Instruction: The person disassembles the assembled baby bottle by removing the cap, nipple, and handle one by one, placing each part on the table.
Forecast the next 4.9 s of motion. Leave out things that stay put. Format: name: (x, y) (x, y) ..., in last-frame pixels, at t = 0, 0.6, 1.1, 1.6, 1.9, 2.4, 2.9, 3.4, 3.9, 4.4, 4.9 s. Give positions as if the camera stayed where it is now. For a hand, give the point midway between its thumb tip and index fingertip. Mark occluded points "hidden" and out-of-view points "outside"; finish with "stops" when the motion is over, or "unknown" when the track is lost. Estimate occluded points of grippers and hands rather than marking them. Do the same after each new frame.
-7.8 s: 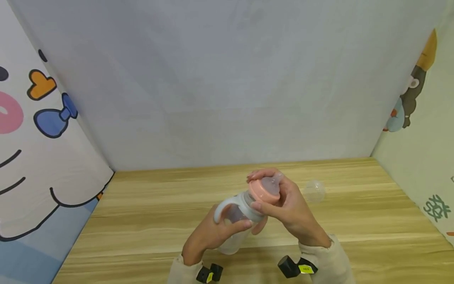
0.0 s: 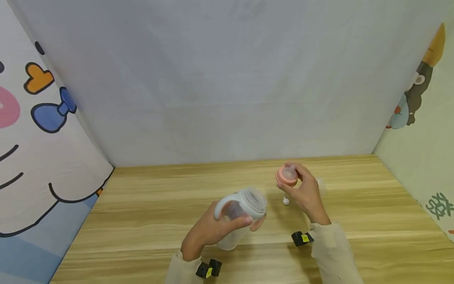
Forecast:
pink nipple collar with straw: (287, 176) (287, 184) (289, 186) (288, 191) stops
right hand: (275, 173) (276, 180) (277, 182) (276, 186) (276, 183) (274, 172) (272, 166) (269, 168) (258, 179) (246, 191) (239, 196)

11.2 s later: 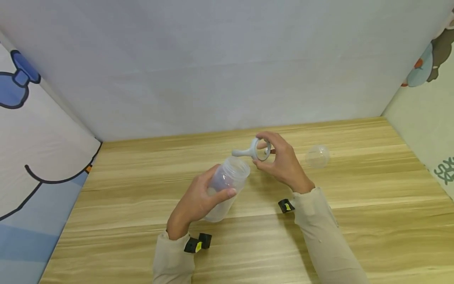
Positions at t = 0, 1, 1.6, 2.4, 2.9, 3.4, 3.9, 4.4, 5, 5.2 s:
clear baby bottle body: (226, 189) (225, 189) (225, 189) (224, 188) (225, 189) (225, 189) (223, 187) (223, 187) (206, 169) (203, 165)
pale blue bottle handle ring: (259, 149) (260, 154) (260, 155) (258, 157) (259, 158) stops
left hand: (233, 176) (232, 177) (231, 177) (232, 177) (232, 177) (232, 177) (230, 176) (230, 176) (208, 157) (205, 153)
right hand: (251, 148) (252, 153) (253, 154) (253, 157) (254, 157) (254, 156) (252, 152) (250, 147) (255, 145) (256, 145)

